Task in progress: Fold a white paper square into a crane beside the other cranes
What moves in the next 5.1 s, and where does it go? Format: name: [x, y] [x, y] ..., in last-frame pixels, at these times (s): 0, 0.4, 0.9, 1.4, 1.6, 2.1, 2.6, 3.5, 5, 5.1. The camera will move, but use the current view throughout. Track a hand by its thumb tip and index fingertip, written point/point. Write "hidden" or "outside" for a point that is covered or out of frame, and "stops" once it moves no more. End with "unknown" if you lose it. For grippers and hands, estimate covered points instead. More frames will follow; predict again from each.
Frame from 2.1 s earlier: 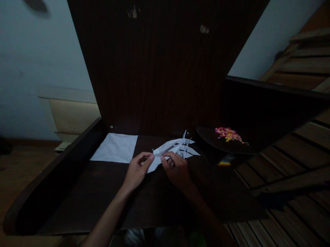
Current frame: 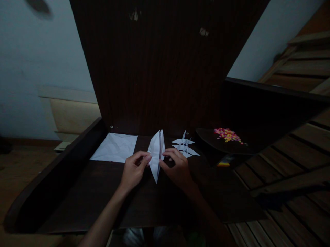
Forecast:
white origami paper crane: [156, 155] [159, 156] [157, 151] [161, 154] [162, 154] [164, 155] [161, 152] [161, 149] [157, 149] [157, 149]
left hand: [151, 156]/[151, 158] [148, 156]/[147, 152] [153, 152]/[149, 153] [147, 155]/[146, 159] [147, 156]/[146, 160] [156, 164]/[156, 150] [147, 159]/[154, 153] [153, 167]/[163, 160] [148, 151]/[147, 147] [149, 151]/[149, 149]
right hand: [161, 159]/[162, 156] [169, 156]/[165, 157] [164, 161]/[160, 157] [177, 151]/[173, 152] [180, 149]/[176, 150] [177, 154]/[174, 153] [175, 159]/[172, 155] [164, 155]/[166, 154] [166, 154]/[164, 149] [166, 153]/[165, 149]

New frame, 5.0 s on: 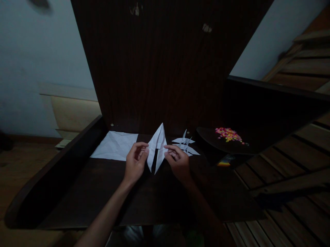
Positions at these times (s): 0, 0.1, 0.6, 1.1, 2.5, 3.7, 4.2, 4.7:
white origami paper crane: [157, 148] [158, 148] [159, 148] [156, 150] [147, 158] [114, 146] [115, 147] [114, 149]
left hand: [148, 149]/[147, 146] [149, 149]/[149, 148] [151, 153]/[151, 147] [148, 148]/[148, 149] [127, 152]/[124, 157] [132, 142]/[130, 142] [125, 146]/[120, 139] [126, 148]/[119, 140]
right hand: [166, 152]/[164, 148] [166, 152]/[165, 148] [166, 153]/[163, 150] [163, 156]/[161, 149] [166, 144]/[159, 147] [142, 151]/[140, 152] [124, 146]/[125, 138] [129, 140]/[129, 136]

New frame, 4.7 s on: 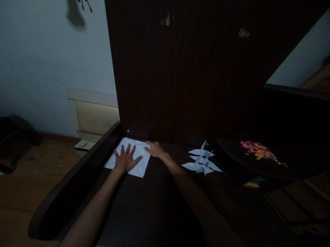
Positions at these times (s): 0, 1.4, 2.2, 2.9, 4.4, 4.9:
left hand: [142, 156]/[134, 146] [141, 153]/[136, 143] [140, 159]/[134, 149] [139, 158]/[135, 149] [141, 169]/[134, 152] [149, 153]/[145, 143]
right hand: [144, 148]/[144, 143] [139, 169]/[146, 147] unknown

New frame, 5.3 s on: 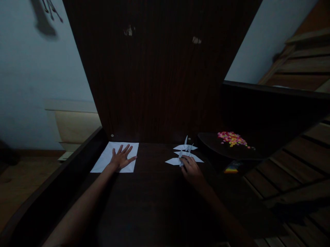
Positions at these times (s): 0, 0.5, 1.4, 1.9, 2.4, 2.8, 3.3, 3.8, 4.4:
white origami paper crane: [180, 161] [178, 162] [164, 175] [164, 173] [160, 166] [164, 179] [161, 175] [161, 172] [161, 168]
left hand: [136, 157]/[132, 146] [138, 156]/[136, 145] [160, 179]/[163, 174] [161, 174]/[163, 176] [156, 163]/[158, 166] [159, 182]/[161, 178] [157, 173]/[158, 168] [154, 169]/[157, 166] [156, 172]/[158, 163]
right hand: [183, 165]/[178, 159] [184, 164]/[178, 163] [166, 171]/[163, 168] [168, 165]/[170, 157] [165, 173]/[163, 174] [172, 181]/[172, 180] [166, 177]/[165, 164] [168, 170]/[163, 166] [167, 165]/[162, 165]

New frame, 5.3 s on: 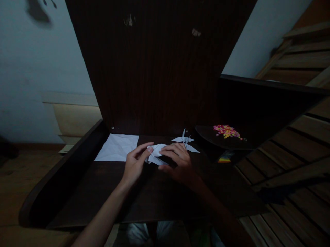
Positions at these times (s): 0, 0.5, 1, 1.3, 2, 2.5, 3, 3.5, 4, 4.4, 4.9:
white origami paper crane: [156, 154] [157, 158] [159, 156] [158, 157] [159, 156] [161, 155] [160, 159] [161, 160] [154, 156] [152, 152] [159, 155]
left hand: [152, 148]/[154, 144] [156, 150]/[154, 146] [158, 154]/[152, 146] [154, 151]/[155, 145] [159, 161]/[156, 144] [156, 160]/[158, 151] [155, 160]/[160, 152] [157, 163]/[157, 155] [145, 147]/[146, 146] [148, 151]/[147, 153] [145, 148]/[145, 150]
right hand: [158, 164]/[158, 155] [165, 150]/[161, 151] [166, 151]/[164, 141] [164, 155]/[160, 149] [162, 160]/[160, 148] [163, 162]/[162, 148] [167, 163]/[163, 160] [163, 164]/[161, 161] [162, 166]/[161, 154] [164, 153]/[165, 146] [165, 152]/[167, 155]

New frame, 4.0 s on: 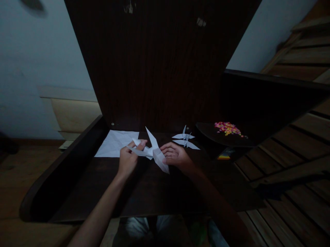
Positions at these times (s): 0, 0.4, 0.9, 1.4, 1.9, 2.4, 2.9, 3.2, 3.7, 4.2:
white origami paper crane: [155, 152] [153, 149] [160, 151] [162, 151] [162, 150] [160, 151] [158, 147] [156, 150] stops
left hand: [145, 143]/[147, 142] [149, 147]/[148, 149] [146, 144]/[146, 146] [155, 155]/[153, 149] [157, 158]/[157, 150] [155, 156]/[157, 148] [151, 151]/[155, 144] [150, 148]/[152, 145] [154, 152]/[152, 146] [154, 152]/[150, 145]
right hand: [162, 163]/[161, 151] [165, 149]/[166, 143] [167, 149]/[168, 152] [168, 145]/[168, 149] [165, 144]/[168, 150] [164, 143]/[166, 146] [160, 145]/[169, 140] [163, 146]/[163, 143] [158, 153]/[161, 151] [162, 151]/[161, 148]

